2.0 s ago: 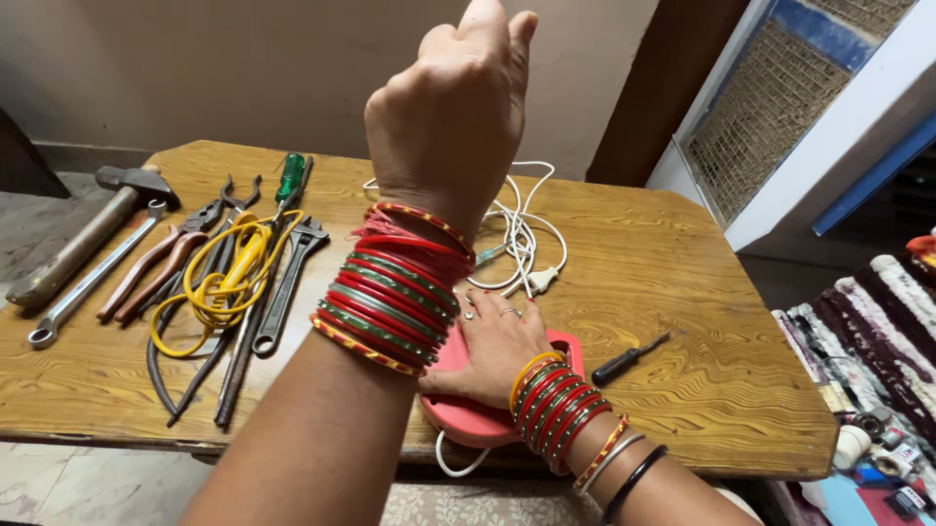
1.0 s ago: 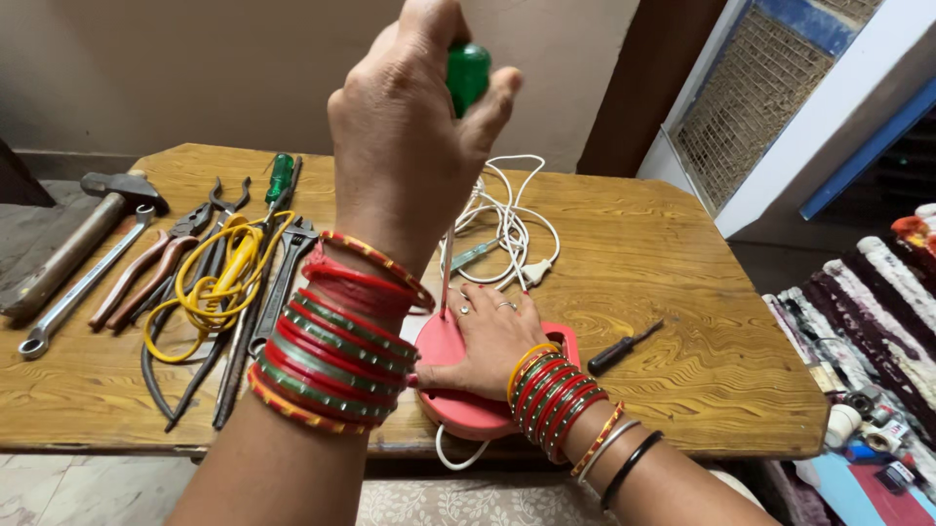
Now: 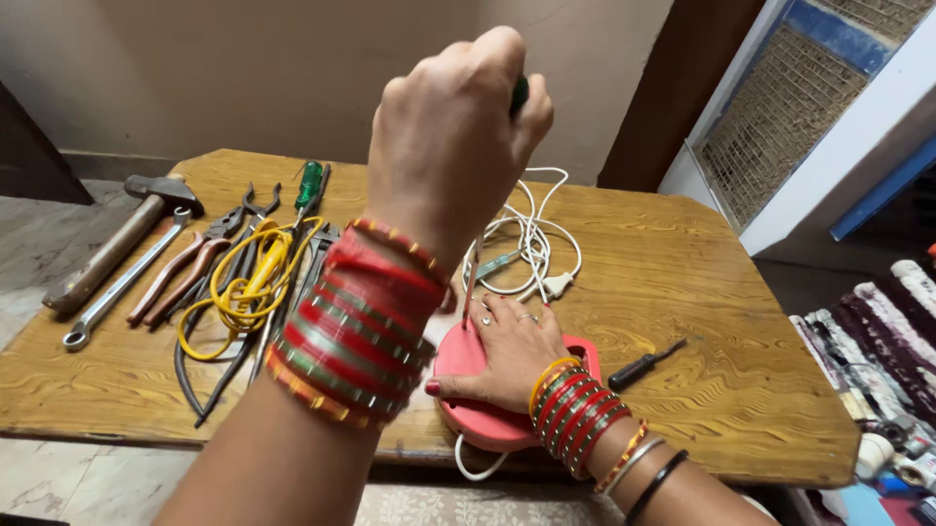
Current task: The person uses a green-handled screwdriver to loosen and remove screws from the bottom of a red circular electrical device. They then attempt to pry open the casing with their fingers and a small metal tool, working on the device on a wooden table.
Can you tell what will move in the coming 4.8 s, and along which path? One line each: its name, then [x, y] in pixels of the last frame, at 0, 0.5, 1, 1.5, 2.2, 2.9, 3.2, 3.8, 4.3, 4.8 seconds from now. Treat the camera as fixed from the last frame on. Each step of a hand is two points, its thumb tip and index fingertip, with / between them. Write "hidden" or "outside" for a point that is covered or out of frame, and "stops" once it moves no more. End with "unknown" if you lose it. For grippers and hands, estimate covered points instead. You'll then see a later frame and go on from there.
long green-handled screwdriver: [487, 207] [495, 209] [475, 197] [486, 194] [467, 190] [480, 198] [474, 205] [482, 192] [465, 198] [482, 194]
left hand: [542, 67]/[499, 83] [570, 83]/[544, 64] [521, 88]/[483, 95] [548, 49]/[503, 61] [491, 56]/[455, 79] [530, 76]/[497, 67] [528, 46]/[476, 75] [530, 97]/[492, 71] [502, 70]/[456, 68] [529, 109]/[488, 76]

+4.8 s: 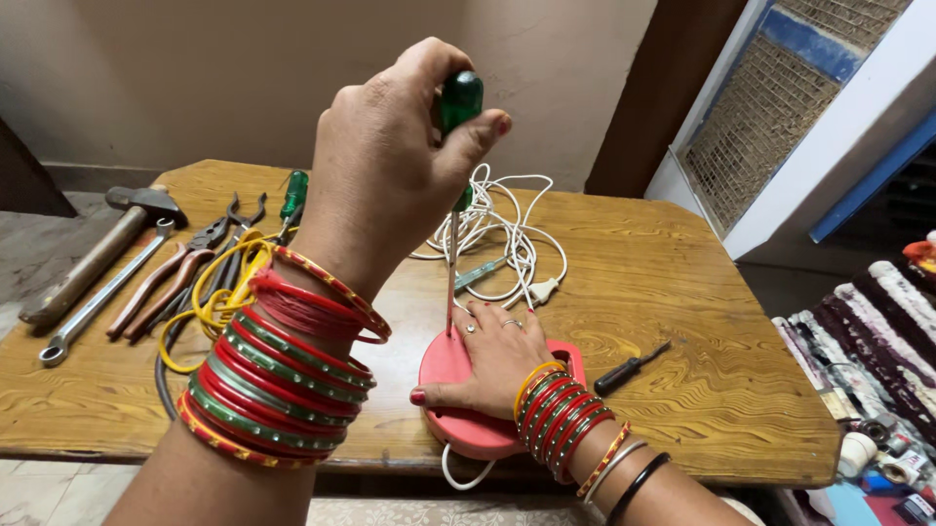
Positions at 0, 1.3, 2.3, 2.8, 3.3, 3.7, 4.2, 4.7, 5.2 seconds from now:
long green-handled screwdriver: [458, 205] [443, 207] [447, 198] [456, 211] [453, 206] [449, 213] [461, 195] [434, 208] [461, 198]
left hand: [501, 120]/[460, 89] [470, 85]/[429, 63] [489, 94]/[438, 67] [508, 80]/[468, 59] [506, 104]/[457, 90] [499, 58]/[443, 83] [515, 113]/[477, 82] [458, 63]/[422, 72] [499, 96]/[487, 65]

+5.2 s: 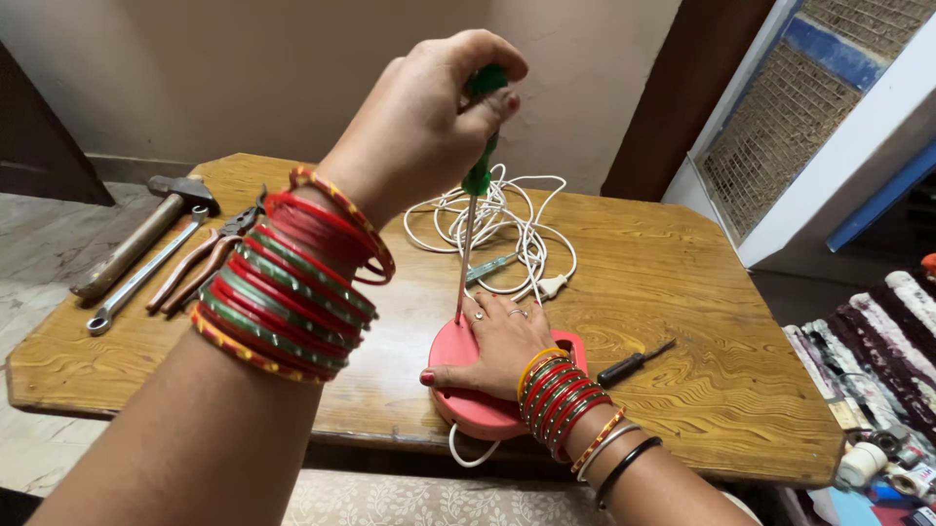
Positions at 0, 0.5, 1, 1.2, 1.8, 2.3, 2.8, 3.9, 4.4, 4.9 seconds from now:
long green-handled screwdriver: [475, 190] [457, 195] [487, 197] [464, 184] [464, 189] [462, 196] [475, 200] [475, 204] [468, 198] [480, 197]
left hand: [513, 96]/[504, 68] [488, 74]/[446, 74] [537, 111]/[534, 89] [507, 99]/[472, 80] [511, 59]/[465, 102] [513, 112]/[459, 94] [530, 88]/[475, 82] [537, 90]/[494, 87] [497, 89]/[465, 85] [531, 111]/[522, 88]

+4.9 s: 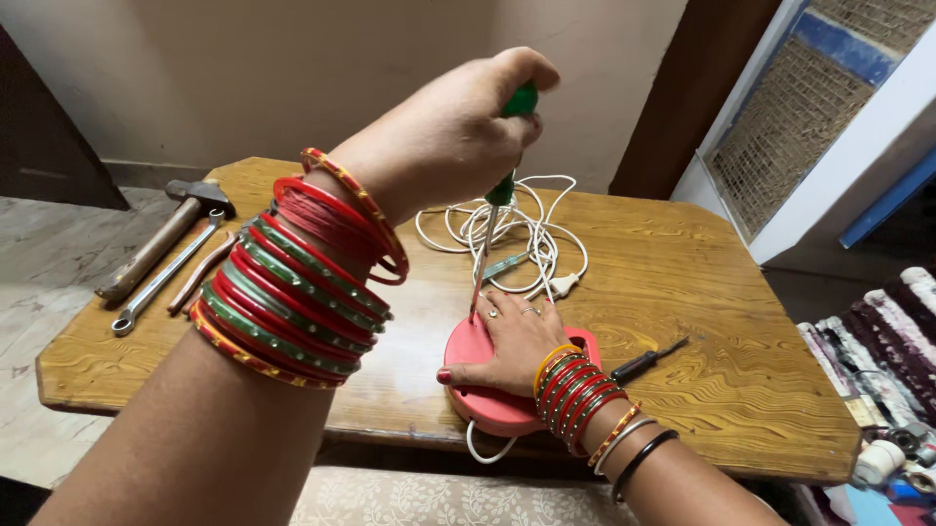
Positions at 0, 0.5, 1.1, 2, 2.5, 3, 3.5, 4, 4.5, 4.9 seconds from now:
long green-handled screwdriver: [496, 202] [469, 195] [490, 197] [495, 207] [489, 203] [465, 196] [442, 69] [370, 253] [380, 330] [381, 298]
left hand: [546, 117]/[536, 95] [501, 89]/[466, 88] [539, 117]/[518, 99] [553, 117]/[525, 90] [515, 88]/[484, 90] [488, 100]/[451, 101] [419, 17]/[377, 23] [392, 241]/[366, 250] [377, 371]/[380, 367] [445, 327]/[427, 332]

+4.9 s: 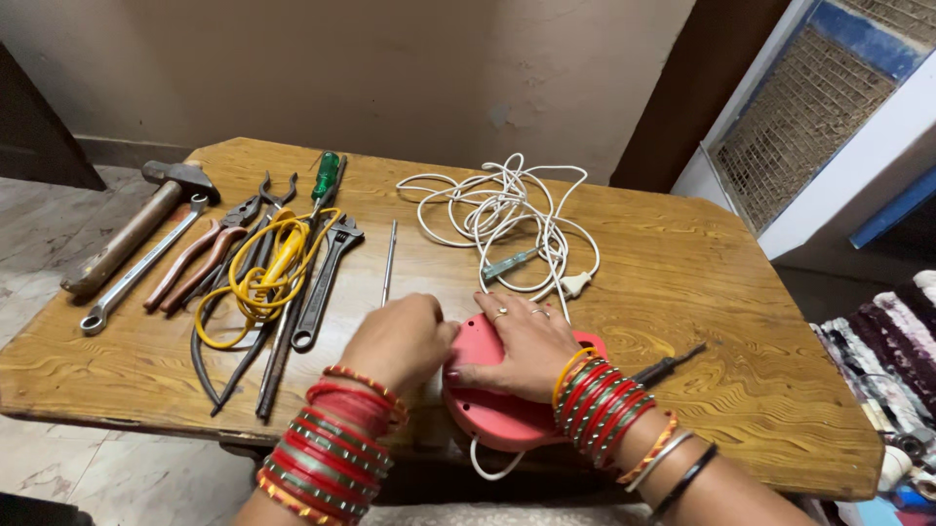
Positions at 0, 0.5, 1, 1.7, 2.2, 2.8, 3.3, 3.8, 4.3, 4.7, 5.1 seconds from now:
red round extension cord reel: [515, 380] [530, 378] [522, 345] [526, 346] [528, 347] [533, 346] [545, 331] [543, 356] [553, 358] [553, 358] [552, 344]
left hand: [452, 330]/[431, 334] [493, 363]/[465, 350] [490, 316]/[491, 284] [495, 309]/[498, 282] [498, 310]/[501, 282] [470, 270]/[497, 281] [480, 310]/[490, 287] [492, 319]/[507, 296] [486, 299]/[503, 294] [480, 298]/[493, 290] [447, 263]/[456, 266]
right hand: [455, 380]/[486, 291] [505, 383]/[509, 301] [535, 304]/[524, 290] [544, 303]/[529, 292] [546, 306]/[531, 293] [558, 298]/[540, 294] [580, 278]/[563, 279] [563, 291]/[548, 299] [553, 298]/[538, 300] [553, 295]/[539, 301] [570, 272]/[558, 276]

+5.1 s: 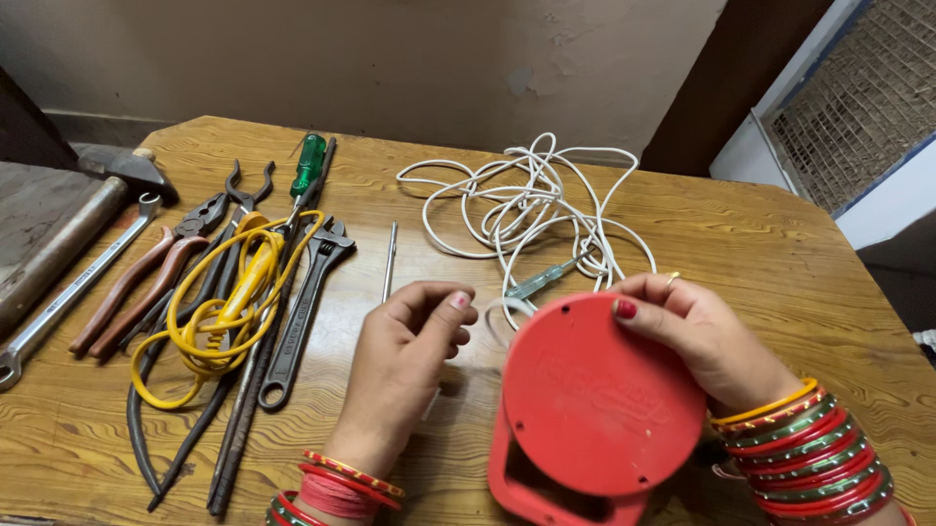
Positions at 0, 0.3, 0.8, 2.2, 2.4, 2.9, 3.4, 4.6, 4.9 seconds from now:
red round extension cord reel: [601, 399] [584, 376] [626, 413] [635, 334] [630, 304] [620, 304] [613, 316] [606, 315] [597, 306]
small translucent tester screwdriver: [544, 279] [544, 279] [544, 279] [594, 276] [598, 257] [605, 276] [615, 288] [668, 291] [684, 286]
left hand: [462, 299]/[474, 298] [518, 346]/[516, 321] [508, 323]/[503, 316] [598, 290]/[588, 270] [599, 270]/[584, 256] [611, 288]/[597, 266] [621, 297]/[610, 278] [630, 326]/[636, 317] [681, 330]/[672, 334]
right hand: [628, 307]/[607, 305] [633, 295]/[612, 292] [636, 330]/[609, 325] [692, 268]/[643, 239] [704, 258]/[671, 211] [700, 278]/[666, 226] [698, 242]/[656, 249] [684, 245]/[654, 254] [678, 245]/[646, 249]

